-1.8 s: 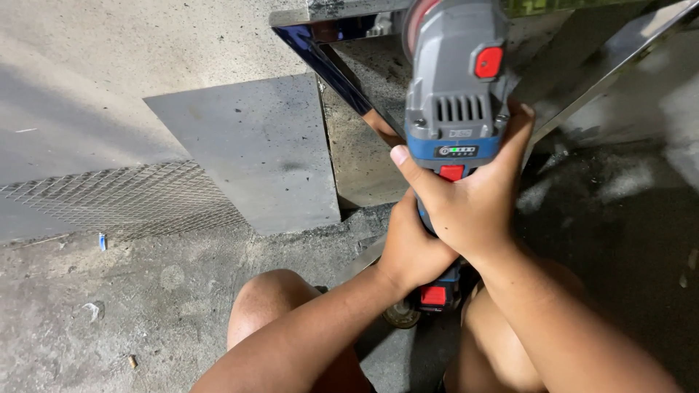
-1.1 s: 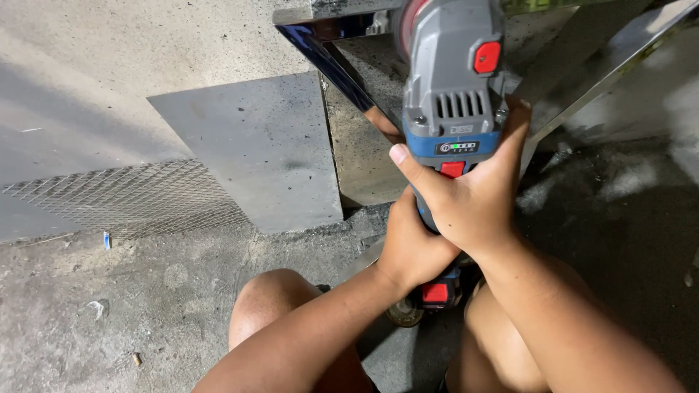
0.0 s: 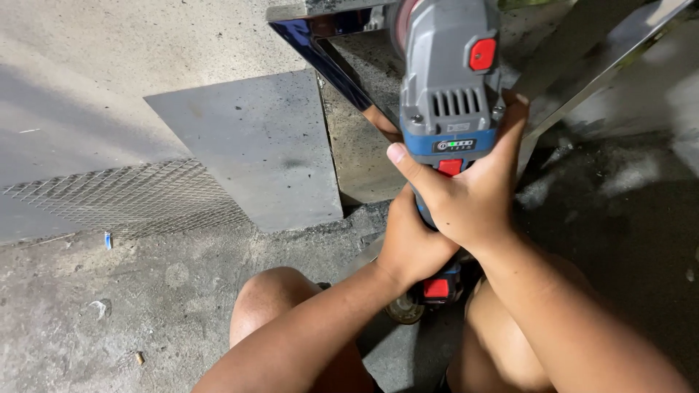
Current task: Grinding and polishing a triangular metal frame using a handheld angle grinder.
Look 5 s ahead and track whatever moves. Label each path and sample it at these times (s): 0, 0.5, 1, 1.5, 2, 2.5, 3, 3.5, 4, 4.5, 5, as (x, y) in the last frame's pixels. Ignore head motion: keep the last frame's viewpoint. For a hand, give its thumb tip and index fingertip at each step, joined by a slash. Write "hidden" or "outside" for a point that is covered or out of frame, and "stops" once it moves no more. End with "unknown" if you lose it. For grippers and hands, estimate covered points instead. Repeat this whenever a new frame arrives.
grey and blue cordless angle grinder: (451, 141) (462, 141) (441, 145) (442, 144) (439, 148) (455, 140) (447, 142) (441, 142) (467, 148) (470, 139) (437, 138)
left hand: (467, 213)/(455, 179) (467, 222)/(457, 184) (464, 215)/(448, 175) (467, 212)/(453, 170) (468, 213)/(452, 173) (472, 218)/(456, 179) (464, 217)/(449, 175) (461, 216)/(445, 178) (470, 221)/(460, 165) (474, 224)/(462, 181) (460, 214)/(446, 165)
right hand: (400, 146)/(482, 95) (413, 141)/(496, 103) (392, 154)/(468, 97) (387, 154)/(456, 100) (384, 160)/(449, 107) (403, 147)/(487, 93) (396, 147)/(480, 96) (394, 149)/(473, 96) (413, 147)/(507, 93) (421, 136)/(511, 94) (388, 140)/(466, 92)

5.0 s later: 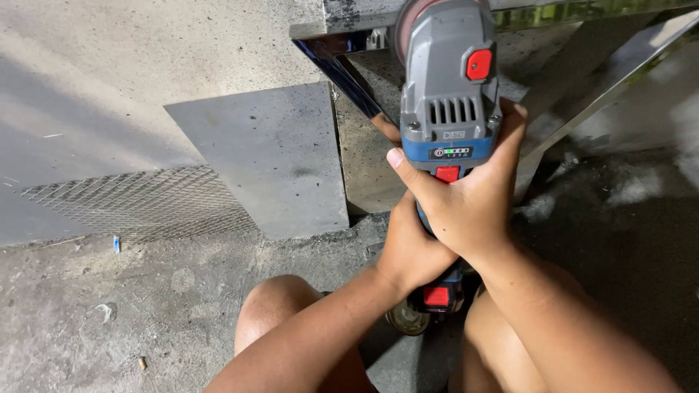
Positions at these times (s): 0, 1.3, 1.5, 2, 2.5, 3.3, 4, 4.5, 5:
grey and blue cordless angle grinder: (448, 148) (478, 145) (454, 146) (472, 156) (452, 155) (458, 152) (457, 152) (472, 150) (451, 153)
left hand: (469, 222)/(455, 175) (487, 232)/(469, 192) (478, 221)/(463, 178) (483, 235)/(467, 196) (477, 222)/(459, 180) (475, 228)/(458, 188) (479, 227)/(465, 184) (482, 228)/(465, 185) (475, 223)/(462, 177)
right hand: (401, 150)/(478, 106) (425, 149)/(506, 112) (403, 154)/(479, 96) (423, 155)/(505, 112) (404, 162)/(478, 108) (408, 156)/(487, 109) (407, 162)/(480, 103) (422, 150)/(505, 106) (402, 160)/(477, 107)

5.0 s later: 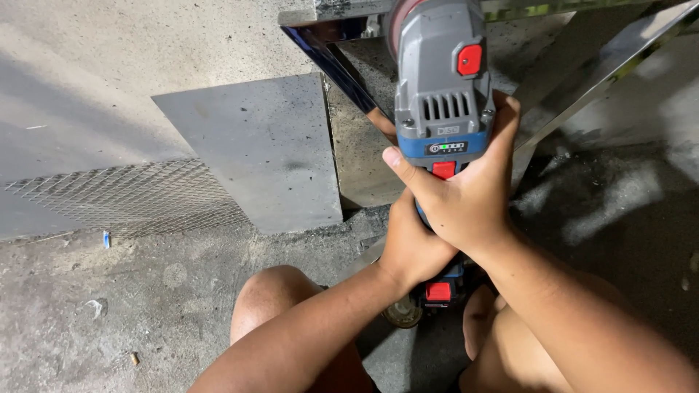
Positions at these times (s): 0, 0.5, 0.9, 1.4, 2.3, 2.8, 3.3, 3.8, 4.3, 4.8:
grey and blue cordless angle grinder: (443, 144) (464, 135) (437, 135) (490, 128) (469, 139) (437, 145) (447, 145) (451, 149) (439, 150) (454, 145)
left hand: (468, 215)/(455, 169) (470, 220)/(455, 185) (460, 212)/(444, 169) (481, 219)/(468, 189) (478, 223)/(463, 186) (463, 212)/(451, 170) (467, 219)/(455, 180) (471, 221)/(454, 183) (469, 214)/(458, 177) (471, 223)/(452, 186)
right hand: (394, 150)/(469, 96) (414, 134)/(497, 94) (385, 141)/(460, 89) (437, 126)/(525, 87) (419, 137)/(505, 94) (388, 153)/(459, 101) (401, 148)/(480, 100) (405, 153)/(487, 100) (384, 167)/(452, 106) (407, 149)/(492, 97)

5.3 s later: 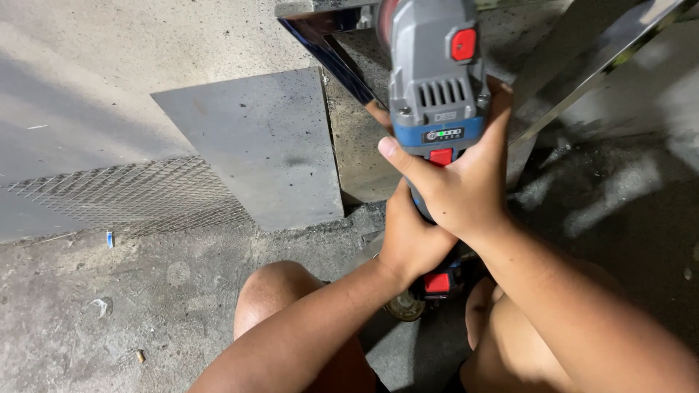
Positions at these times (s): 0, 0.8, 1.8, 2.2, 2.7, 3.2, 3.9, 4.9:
grey and blue cordless angle grinder: (440, 132) (464, 123) (470, 129) (538, 112) (524, 115) (496, 124) (442, 125) (528, 114)
left hand: (465, 206)/(444, 166) (478, 202)/(458, 163) (479, 209)/(459, 174) (521, 202)/(501, 172) (521, 205)/(503, 167) (502, 208)/(483, 173) (470, 199)/(452, 158) (514, 205)/(495, 168)
right hand: (385, 145)/(453, 80) (412, 129)/(499, 62) (422, 137)/(504, 73) (489, 116)/(579, 68) (475, 120)/(571, 65) (449, 127)/(539, 71) (394, 133)/(477, 71) (472, 116)/(564, 65)

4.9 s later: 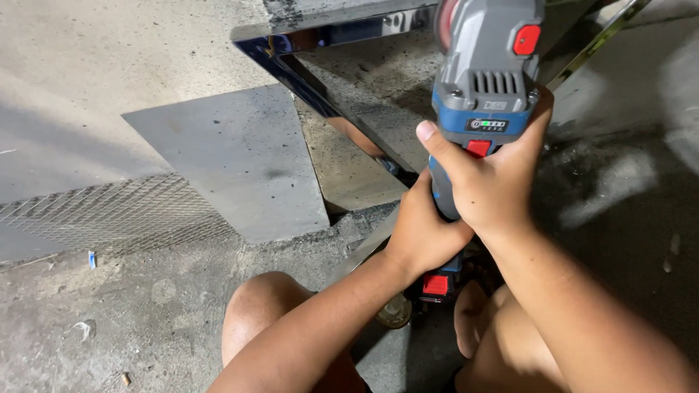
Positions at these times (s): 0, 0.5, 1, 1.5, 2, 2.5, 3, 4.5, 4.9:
grey and blue cordless angle grinder: (483, 123) (478, 135) (416, 142) (410, 145) (409, 145) (407, 148) (405, 148) (421, 144) (393, 142)
left hand: (477, 211)/(461, 175) (476, 219)/(457, 185) (444, 216)/(424, 173) (438, 217)/(419, 177) (439, 216)/(419, 175) (439, 216)/(418, 177) (441, 214)/(419, 174) (443, 220)/(423, 181) (431, 205)/(412, 166)
right hand: (428, 127)/(507, 77) (428, 137)/(508, 91) (368, 149)/(441, 94) (363, 154)/(429, 92) (364, 154)/(434, 96) (360, 159)/(424, 97) (358, 159)/(419, 107) (376, 148)/(449, 98) (341, 160)/(399, 94)

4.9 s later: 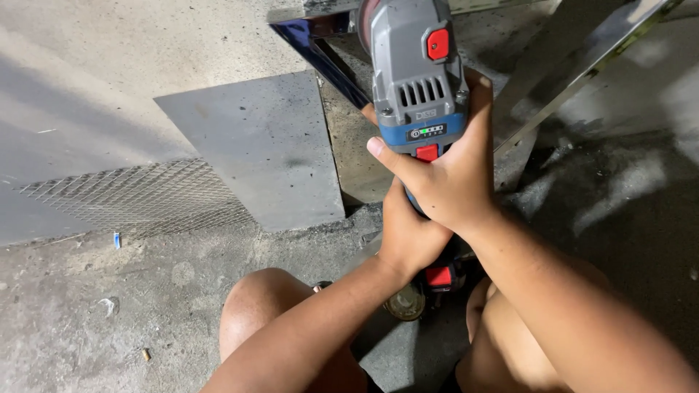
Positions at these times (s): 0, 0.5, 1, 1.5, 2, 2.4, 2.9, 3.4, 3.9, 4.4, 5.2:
grey and blue cordless angle grinder: (423, 129) (481, 122) (452, 128) (524, 108) (503, 118) (498, 122) (508, 121) (512, 123) (503, 123) (491, 129) (581, 156)
left hand: (457, 194)/(438, 156) (478, 211)/(462, 174) (477, 202)/(457, 162) (495, 202)/(481, 172) (503, 203)/(484, 167) (500, 204)/(483, 175) (498, 207)/(481, 177) (500, 210)/(481, 180) (498, 206)/(479, 177) (501, 207)/(481, 171) (560, 228)/(534, 190)
right hand: (371, 144)/(434, 79) (428, 127)/(511, 73) (403, 138)/(480, 70) (468, 107)/(548, 67) (450, 123)/(534, 63) (446, 127)/(534, 68) (458, 122)/(540, 81) (459, 125)/(545, 78) (452, 127)/(536, 73) (441, 139)/(519, 74) (533, 153)/(617, 103)

